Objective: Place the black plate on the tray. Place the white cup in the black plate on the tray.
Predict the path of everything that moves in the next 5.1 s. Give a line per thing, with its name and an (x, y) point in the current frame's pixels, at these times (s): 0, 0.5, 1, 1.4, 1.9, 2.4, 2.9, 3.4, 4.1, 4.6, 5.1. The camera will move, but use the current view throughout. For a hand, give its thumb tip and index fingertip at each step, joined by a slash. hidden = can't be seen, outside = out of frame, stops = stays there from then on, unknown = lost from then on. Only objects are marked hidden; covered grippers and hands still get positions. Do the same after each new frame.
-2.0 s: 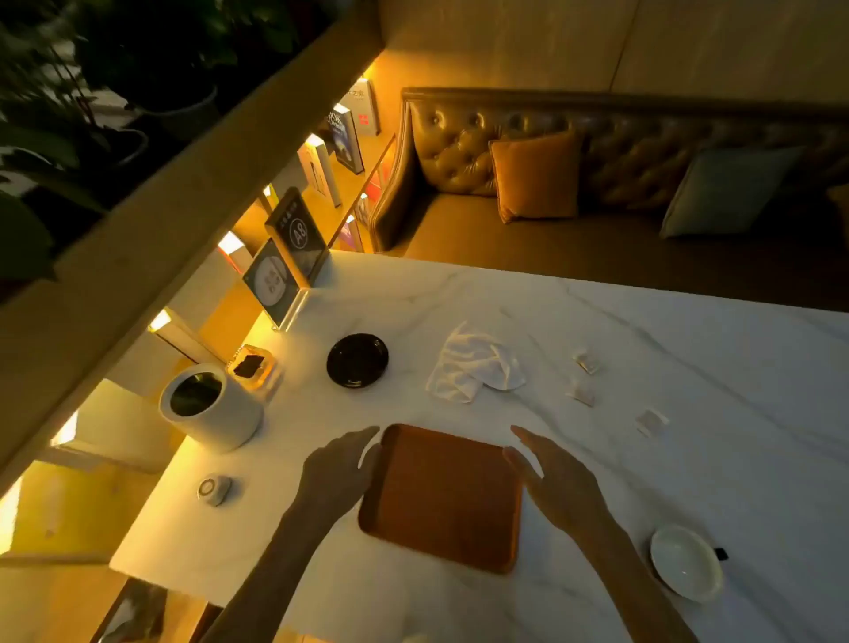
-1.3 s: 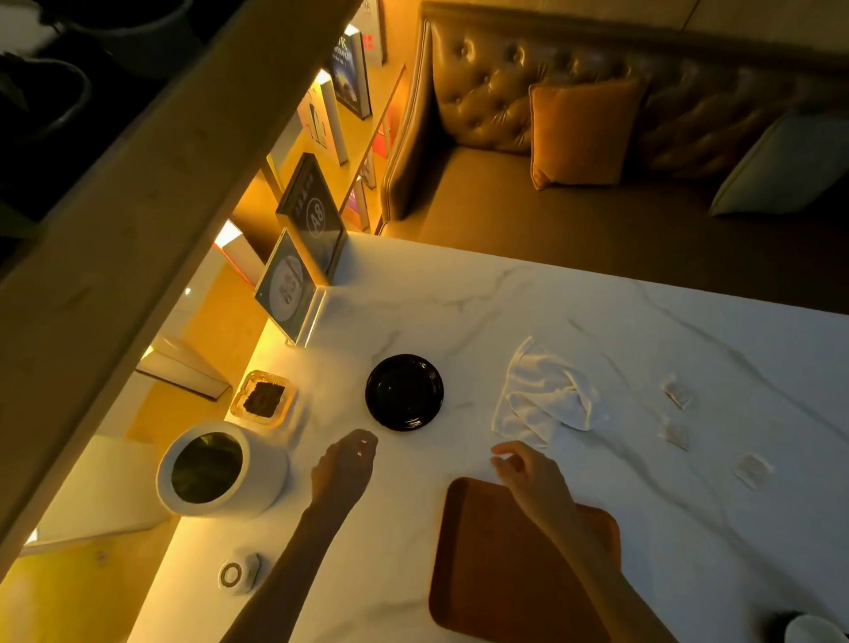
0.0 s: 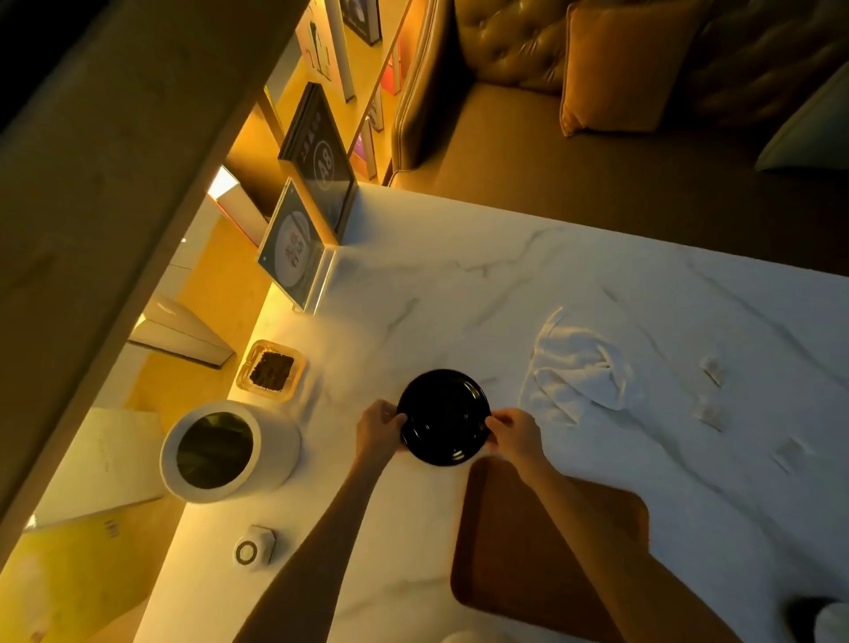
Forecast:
black plate: (444, 418) (522, 555) (520, 545) (507, 538) stops
white cup with black handle: (833, 624) (833, 624) (833, 624) (833, 624) (833, 624) (833, 624) (833, 624) (833, 624) (833, 624) (835, 638) (816, 632)
left hand: (401, 419)/(399, 417) (475, 555)/(471, 547) (472, 541)/(474, 534) (458, 536)/(459, 532) (462, 530)/(466, 525) (460, 534)/(464, 526) (475, 527)/(462, 513) (549, 568)/(537, 553) (796, 609)/(768, 602) outside/(827, 591) (820, 640)/(804, 605)
right hand: (490, 422)/(489, 423) (576, 566)/(571, 561) (569, 560)/(567, 552) (556, 550)/(553, 544) (558, 552)/(555, 546) (560, 551)/(558, 545) (581, 549)/(583, 531) outside/(688, 620) outside outside outside

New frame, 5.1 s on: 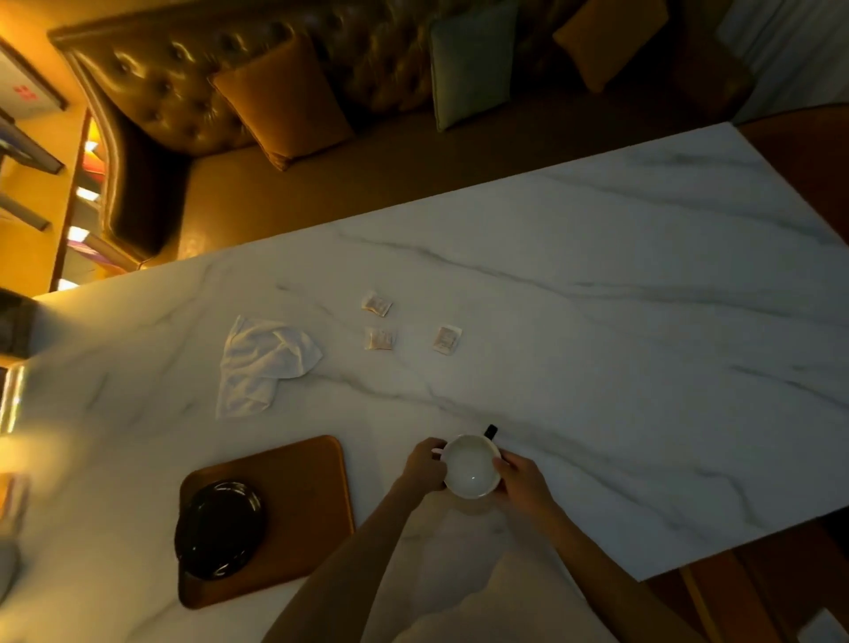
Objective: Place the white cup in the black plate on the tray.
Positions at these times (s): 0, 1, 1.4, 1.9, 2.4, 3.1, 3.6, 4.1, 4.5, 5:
white cup with black handle: (471, 465) (209, 595) (196, 567) (211, 530) stops
left hand: (444, 471)/(447, 451) (173, 639)/(182, 597) (161, 612)/(169, 563) (182, 565)/(187, 528) (183, 565)/(184, 530) (180, 571)/(183, 535) (181, 571)/(183, 535) (197, 570)/(172, 514) (195, 570)/(180, 514) (198, 571)/(182, 514)
right hand: (495, 460)/(490, 455) (226, 591)/(235, 567) (209, 562)/(221, 537) (222, 525)/(234, 504) (220, 523)/(232, 505) (222, 519)/(231, 504) (223, 520)/(232, 505) (196, 567)/(221, 495) stops

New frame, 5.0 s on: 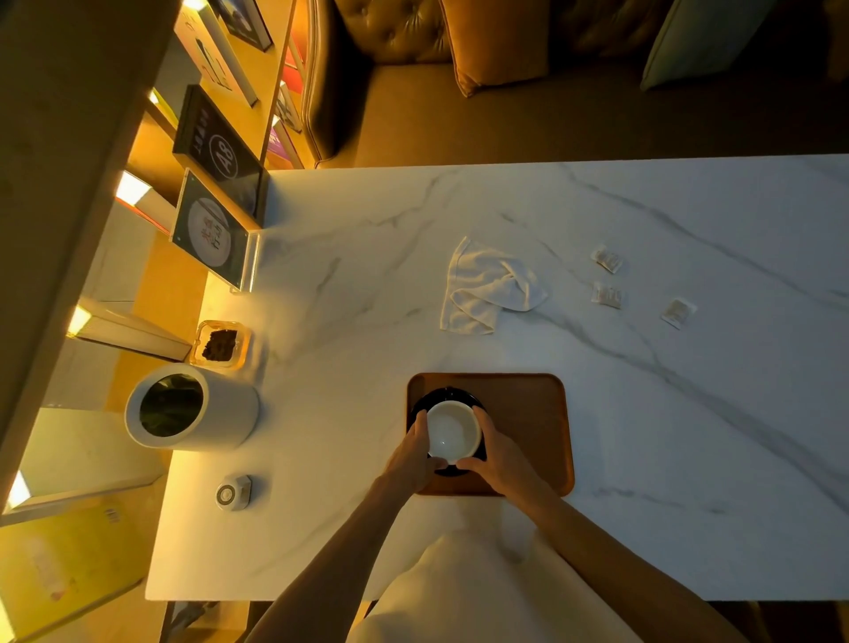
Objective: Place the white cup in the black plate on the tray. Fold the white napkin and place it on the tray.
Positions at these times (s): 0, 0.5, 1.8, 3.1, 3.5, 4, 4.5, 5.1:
white cloth napkin: (487, 285) (487, 285) (492, 285) (552, 12) outside outside (549, 7) (654, 3)
left hand: (456, 464)/(435, 409) (446, 437)/(416, 392) (473, 301)/(468, 285) outside unknown
right hand: (456, 464)/(473, 405) (480, 442)/(498, 396) (531, 284)/(543, 287) outside unknown

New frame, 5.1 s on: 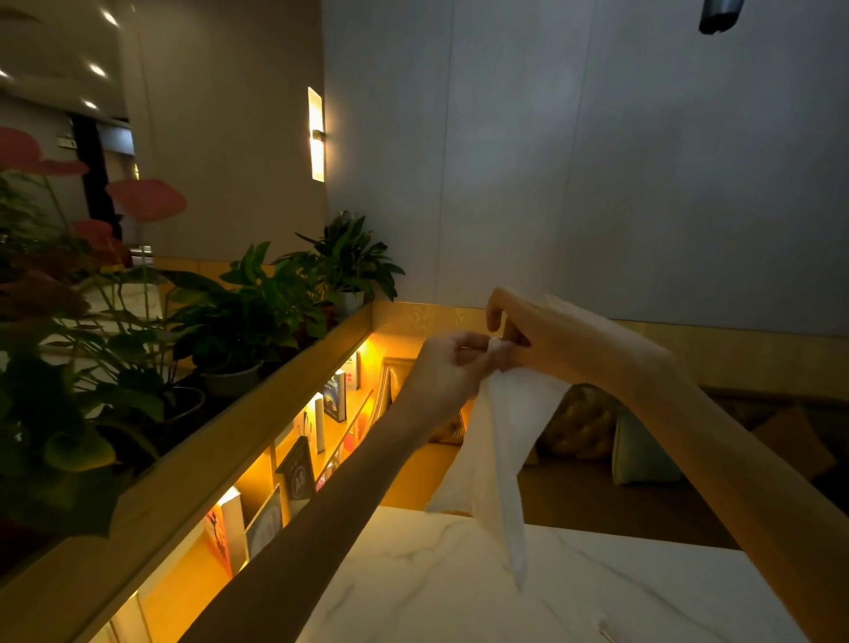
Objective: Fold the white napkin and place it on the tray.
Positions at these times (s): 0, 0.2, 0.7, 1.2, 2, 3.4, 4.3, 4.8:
white cloth napkin: (497, 444) (479, 430) (452, 436) (445, 450) (476, 387) (505, 418) (494, 407) (482, 431)
left hand: (506, 345)/(502, 339) (469, 338)/(473, 330) (430, 332)/(434, 331) (465, 336)/(469, 336) (403, 402)/(407, 394) (425, 406)/(422, 398) (403, 365)/(401, 367) (480, 401)/(475, 406)
right hand: (490, 352)/(486, 319) (489, 348)/(486, 325) (495, 347)/(495, 342) (462, 361)/(452, 337) (527, 322)/(527, 324) (583, 383)/(572, 367) (589, 362)/(587, 360) (496, 402)/(494, 404)

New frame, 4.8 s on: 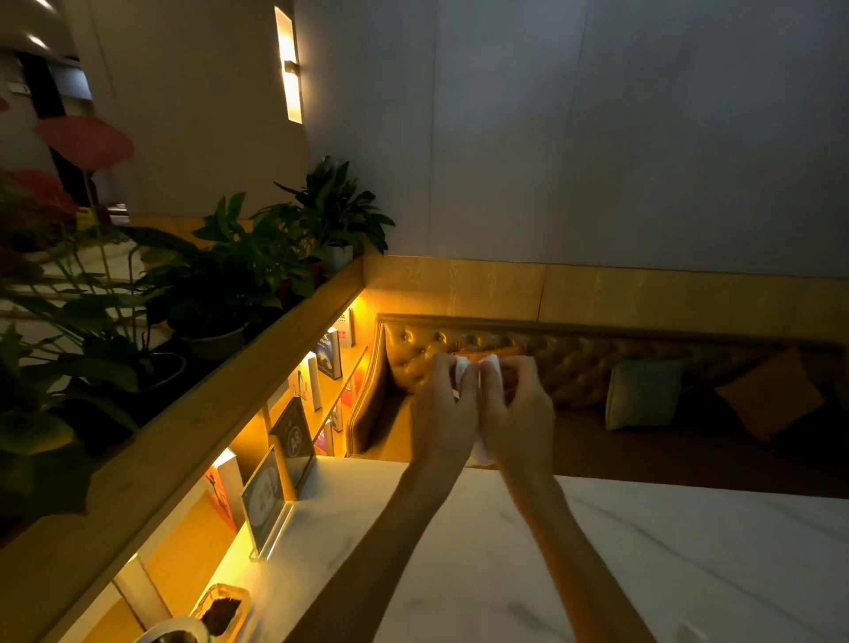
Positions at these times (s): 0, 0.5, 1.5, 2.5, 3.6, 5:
white cloth napkin: (476, 395) (473, 397) (446, 423) (549, 471) (564, 489) outside
left hand: (473, 363)/(468, 368) (472, 373)/(471, 381) (406, 395)/(407, 390) (475, 439)/(505, 440) (568, 472)/(543, 460) outside
right hand: (491, 363)/(489, 366) (482, 382)/(484, 384) (491, 409)/(475, 404) (607, 452)/(605, 454) (629, 483)/(619, 442) outside

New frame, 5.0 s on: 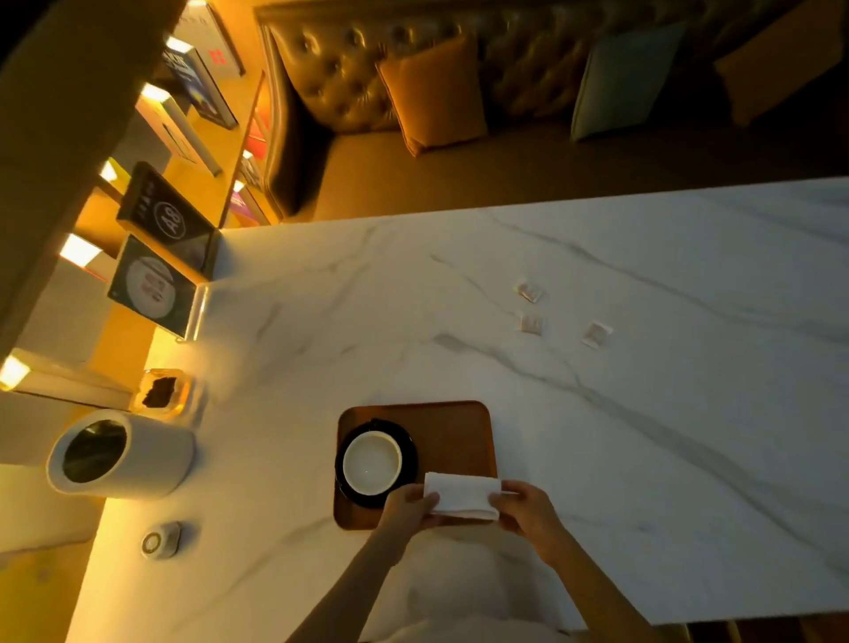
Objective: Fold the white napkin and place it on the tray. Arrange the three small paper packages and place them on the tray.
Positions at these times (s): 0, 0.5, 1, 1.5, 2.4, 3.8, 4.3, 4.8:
left hand: (438, 497)/(433, 493) (435, 488)/(421, 482) (458, 531)/(452, 479) (453, 547)/(451, 490) (444, 507)/(439, 466) (518, 323)/(516, 324) (529, 329)/(527, 313) (542, 329)/(533, 331)
right hand: (489, 500)/(495, 488) (482, 481)/(493, 470) (475, 523)/(481, 490) (484, 554)/(485, 509) (516, 491)/(522, 465) (548, 311)/(549, 318) (530, 326)/(537, 311) (532, 325)/(530, 324)

